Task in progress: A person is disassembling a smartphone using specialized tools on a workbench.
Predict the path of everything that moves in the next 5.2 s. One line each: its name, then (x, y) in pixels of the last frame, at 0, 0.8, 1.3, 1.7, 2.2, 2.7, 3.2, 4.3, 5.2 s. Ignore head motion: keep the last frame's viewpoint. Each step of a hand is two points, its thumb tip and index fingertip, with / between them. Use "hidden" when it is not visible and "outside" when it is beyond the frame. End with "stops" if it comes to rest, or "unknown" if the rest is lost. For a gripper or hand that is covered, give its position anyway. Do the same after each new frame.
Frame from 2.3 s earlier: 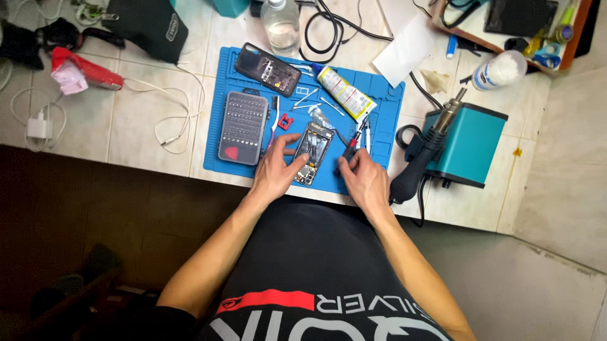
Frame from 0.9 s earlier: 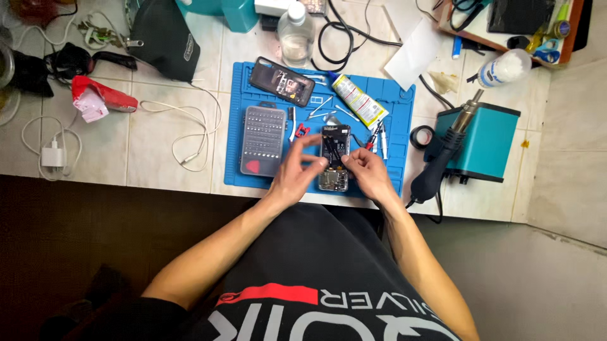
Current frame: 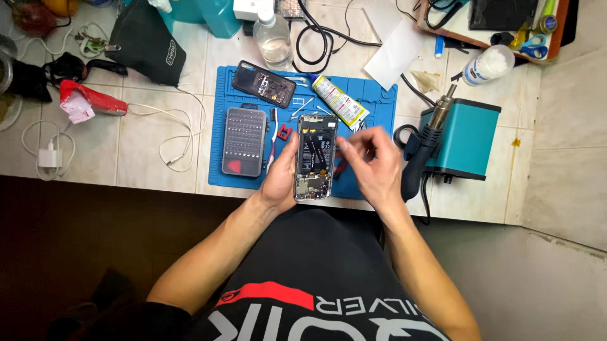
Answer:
opened smartphone with exposed internals: (315, 158) (309, 164) (308, 168) (307, 167) (310, 167) (318, 170) (316, 173) (314, 167) (316, 168)
small black phone speaker module: (318, 124) (313, 129) (311, 130) (311, 130) (314, 128) (323, 129) (317, 133) (320, 135) (322, 136)
left hand: (297, 131)/(331, 133) (297, 139)/(326, 149) (297, 141)/(300, 140) (299, 144)/(302, 139) (299, 142)/(300, 136) (307, 147)/(320, 139) (312, 143)/(309, 137) (288, 131)/(346, 143) (284, 132)/(344, 134)
right hand: (341, 142)/(348, 142) (321, 132)/(314, 119) (314, 132)/(308, 118) (316, 133)/(311, 120) (315, 130)/(312, 117) (316, 130)/(316, 117) (310, 132)/(306, 120) (347, 131)/(364, 110) (350, 130)/(367, 116)

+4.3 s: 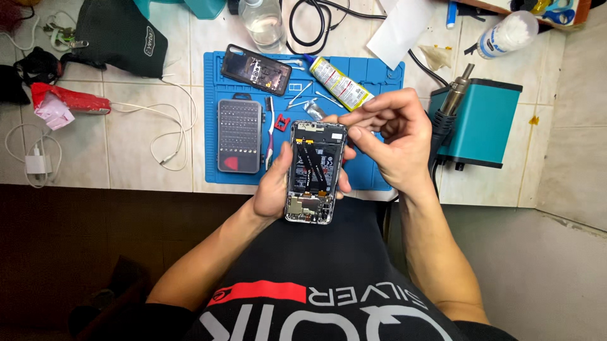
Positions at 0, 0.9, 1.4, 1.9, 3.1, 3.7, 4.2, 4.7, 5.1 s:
opened smartphone with exposed internals: (315, 172) (318, 173) (320, 173) (320, 175) (319, 170) (323, 173) (325, 171) (321, 163) (325, 164)
small black phone speaker module: (321, 134) (323, 135) (325, 129) (322, 129) (322, 124) (322, 123) (324, 122) (330, 118) (346, 112)
left hand: (284, 134)/(350, 142) (280, 136)/(347, 132) (287, 136)/(345, 133) (298, 145)/(337, 146) (306, 144)/(315, 127) (317, 155)/(317, 118) (320, 133)/(319, 101) (312, 143)/(320, 109) (311, 143)/(326, 110)
right hand: (350, 129)/(369, 104) (353, 128)/(373, 111) (338, 126)/(349, 114) (326, 131)/(319, 115) (322, 126)/(317, 110) (318, 129)/(308, 106) (322, 126)/(310, 105) (335, 119)/(331, 105) (353, 108)/(361, 89)

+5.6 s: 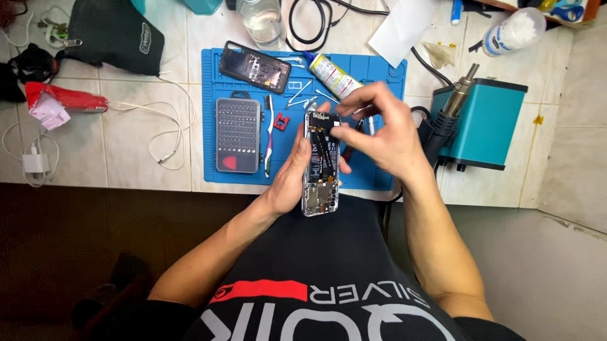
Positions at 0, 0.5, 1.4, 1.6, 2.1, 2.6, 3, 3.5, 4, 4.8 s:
small black phone speaker module: (324, 120) (327, 122) (344, 109) (346, 111) (354, 109) (355, 110) (365, 110) (373, 113) (383, 108) (389, 104)
left hand: (305, 142)/(323, 113) (304, 142)/(326, 115) (307, 135)/(355, 137) (306, 139)/(358, 147) (304, 139)/(344, 121) (305, 138)/(344, 122) (303, 138)/(342, 117) (299, 135)/(339, 114) (296, 134)/(337, 113) (299, 132)/(331, 109)
right hand: (332, 128)/(347, 101) (333, 127)/(340, 115) (349, 109)/(340, 108) (346, 114)/(339, 115) (358, 110)/(352, 105) (350, 123)/(353, 115) (365, 115)/(366, 114) (373, 116)/(374, 116) (382, 111)/(380, 108) (390, 106)/(386, 102)

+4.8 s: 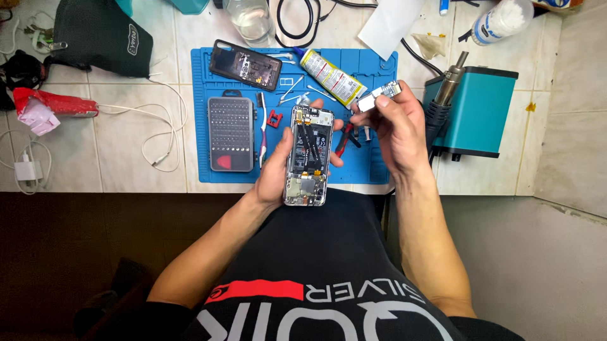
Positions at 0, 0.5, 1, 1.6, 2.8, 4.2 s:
opened smartphone with exposed internals: (308, 156) (306, 151) (306, 149) (309, 143) stops
small black phone speaker module: (378, 97) (373, 91) (371, 99) (378, 87) (336, 118) (266, 79)
left hand: (289, 128)/(321, 104) (292, 131)/(299, 126) (295, 131)/(288, 129) (294, 124)/(291, 117) (318, 141)/(320, 122) (254, 140)/(258, 127)
right hand: (379, 99)/(375, 95) (373, 103)/(375, 96) (370, 104)/(373, 96) (378, 98)/(370, 104) (334, 123)/(351, 123) (273, 76)/(275, 85)

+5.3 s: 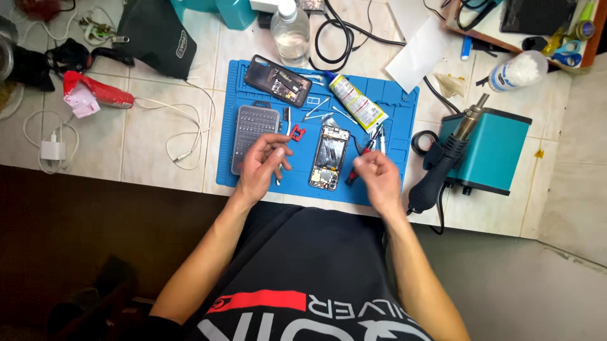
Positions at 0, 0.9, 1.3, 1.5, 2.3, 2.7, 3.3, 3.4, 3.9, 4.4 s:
left hand: (282, 150)/(288, 140) (284, 158)/(293, 144) (292, 155)/(294, 170) (300, 161)/(296, 168) (298, 175)/(292, 176) (298, 178)/(291, 179) (298, 175)/(292, 178) (298, 175)/(293, 177) (296, 174)/(292, 175) (295, 206)/(296, 207)
right hand: (360, 157)/(359, 167) (381, 170)/(370, 194) (370, 174)/(367, 195) (366, 178)/(365, 195) (358, 182)/(361, 202) (353, 183)/(359, 201) (355, 183)/(359, 200) (355, 182)/(359, 200) (355, 185)/(364, 201) (342, 200)/(354, 213)

